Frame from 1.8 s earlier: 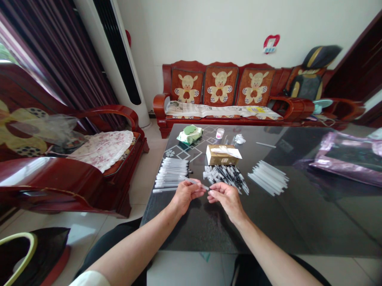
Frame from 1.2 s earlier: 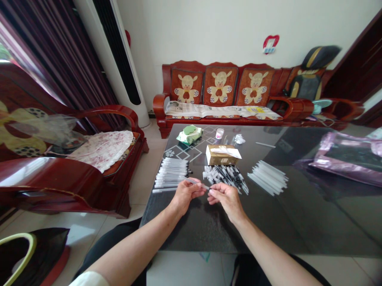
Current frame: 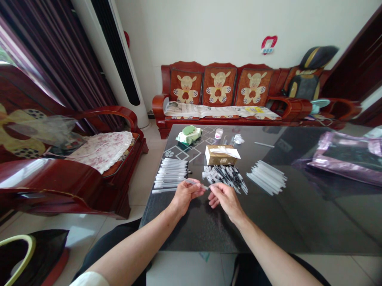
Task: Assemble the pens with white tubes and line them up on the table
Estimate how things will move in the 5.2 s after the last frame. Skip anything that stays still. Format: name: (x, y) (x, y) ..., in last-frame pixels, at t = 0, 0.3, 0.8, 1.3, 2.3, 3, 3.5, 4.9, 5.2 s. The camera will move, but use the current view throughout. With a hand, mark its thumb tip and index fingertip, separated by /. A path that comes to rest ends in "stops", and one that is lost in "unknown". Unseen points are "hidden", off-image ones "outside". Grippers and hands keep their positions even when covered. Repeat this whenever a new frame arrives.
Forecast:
white pen tube: (201, 185) (201, 186) (201, 186) (201, 186) (201, 185) (222, 177) (220, 172) (202, 182) (202, 183)
translucent pen cap: hidden hidden hidden hidden hidden hidden (209, 173) (189, 176) (189, 176)
left hand: (201, 184)/(200, 183) (201, 184)/(200, 183) (201, 184)/(201, 184) (201, 185)/(200, 184) (194, 177)/(194, 178) (203, 189)/(205, 179) (213, 181)/(217, 182) (192, 174)/(193, 174) (191, 175)/(191, 175)
right hand: (212, 187)/(209, 190) (212, 187)/(209, 193) (213, 187)/(209, 192) (211, 190)/(209, 192) (212, 188)/(210, 195) (223, 183)/(221, 188) (227, 179)/(225, 184) (218, 189)/(216, 189) (217, 190)/(215, 191)

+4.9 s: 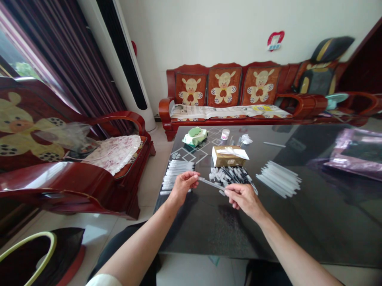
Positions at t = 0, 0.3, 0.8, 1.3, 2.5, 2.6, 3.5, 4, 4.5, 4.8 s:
white pen tube: (210, 184) (210, 184) (209, 186) (209, 187) (179, 171) (180, 171) (181, 167) (178, 169) hidden hidden
left hand: (199, 176)/(200, 175) (199, 176)/(199, 177) (197, 176)/(200, 174) (197, 177)/(200, 174) (169, 167)/(169, 167) (168, 168)/(169, 167) (169, 166)/(170, 164) (165, 166)/(166, 162) (188, 165)/(187, 156) (214, 200)/(219, 191)
right hand: (226, 191)/(224, 191) (225, 192)/(223, 193) (222, 194)/(219, 199) (222, 192)/(221, 200) (231, 187)/(228, 190) (238, 183)/(234, 185) (265, 177)/(263, 180) unknown

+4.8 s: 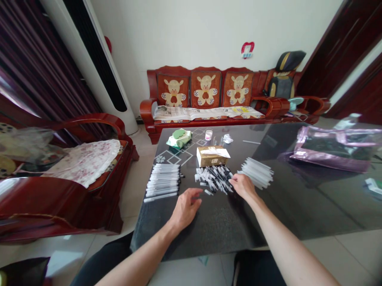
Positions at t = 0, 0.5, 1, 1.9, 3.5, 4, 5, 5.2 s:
white pen tube: hidden hidden (246, 178) (246, 181) (205, 192) (198, 206) (197, 196) (198, 197)
thin pen refill: hidden hidden (214, 185) (192, 192) (198, 198) hidden hidden hidden
left hand: (199, 200)/(204, 191) (199, 200)/(204, 195) (203, 198)/(204, 194) (193, 187)/(195, 192) (197, 190)/(200, 190) (199, 191)/(205, 196) (195, 187)/(196, 187) (195, 188)/(196, 188)
right hand: (231, 180)/(232, 183) (227, 182)/(228, 185) (218, 190)/(220, 193) (253, 186)/(255, 186) (203, 196)/(201, 198) (197, 205)/(197, 214) (225, 189)/(226, 191) (226, 189)/(225, 191)

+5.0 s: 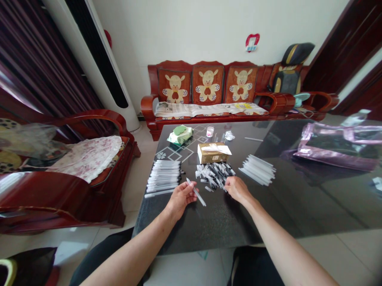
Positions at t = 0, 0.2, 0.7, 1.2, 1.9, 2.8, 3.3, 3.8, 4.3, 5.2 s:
white pen tube: (197, 193) (197, 194) (196, 190) (197, 186) stops
small black pen end plug: hidden hidden (226, 183) (210, 190) (209, 190) (210, 188) (210, 188) (211, 188) hidden hidden
right hand: (226, 186)/(227, 188) (227, 186)/(226, 188) (227, 182)/(228, 183) (214, 192)/(212, 190) (210, 192)/(210, 190) (212, 185)/(210, 190) (212, 186)/(212, 188) (211, 186)/(211, 189) (213, 183)/(211, 191) (213, 183)/(211, 190)

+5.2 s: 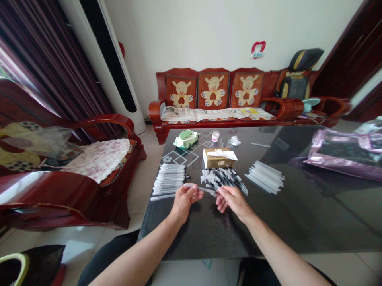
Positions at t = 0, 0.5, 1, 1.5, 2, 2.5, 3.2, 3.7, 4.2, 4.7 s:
white pen tube: (204, 189) (204, 190) (203, 191) (202, 195) (230, 176) (222, 184) (206, 191) (206, 191) (203, 191) (201, 193)
translucent pen cap: hidden hidden hidden (213, 195) (210, 194) (207, 194) (192, 183) stops
left hand: (196, 186)/(197, 187) (197, 187)/(197, 187) (197, 187)/(197, 187) (200, 189)/(202, 190) (213, 205)/(221, 197) (205, 195)/(208, 195) (193, 181)/(194, 181) (194, 182)/(194, 182) (192, 180)/(193, 179) (192, 181)/(193, 179)
right hand: (219, 189)/(217, 196) (218, 189)/(217, 197) (217, 192)/(216, 198) (211, 205)/(213, 211) (233, 184)/(233, 189) (227, 190)/(226, 194) (222, 199)/(221, 202) (220, 199)/(219, 203) (215, 200)/(215, 205) (211, 202)/(212, 210)

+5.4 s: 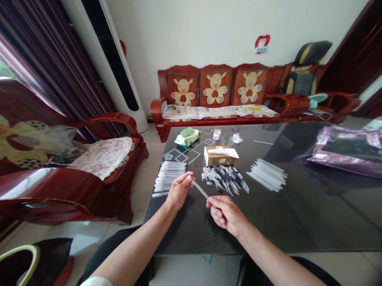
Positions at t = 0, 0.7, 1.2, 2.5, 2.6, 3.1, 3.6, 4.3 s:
white pen tube: (201, 190) (199, 182) (174, 172) hidden hidden hidden hidden hidden
white pen tube: hidden hidden hidden (255, 179) (242, 184) (200, 191) (197, 188) (188, 177)
thin pen refill: hidden hidden hidden hidden hidden hidden (229, 182) (217, 185)
left hand: (192, 177)/(194, 174) (185, 174)/(185, 172) (161, 167)/(161, 168) (205, 200)/(210, 196) (207, 199)/(210, 194) (200, 185)/(201, 189) (196, 182)/(197, 186) (182, 175)/(185, 176)
right hand: (211, 198)/(210, 206) (220, 188)/(215, 194) (219, 191)/(216, 197) (263, 185)/(262, 185) (243, 187)/(243, 188) (227, 187)/(231, 191) (232, 185)/(234, 190) (232, 189)/(233, 194)

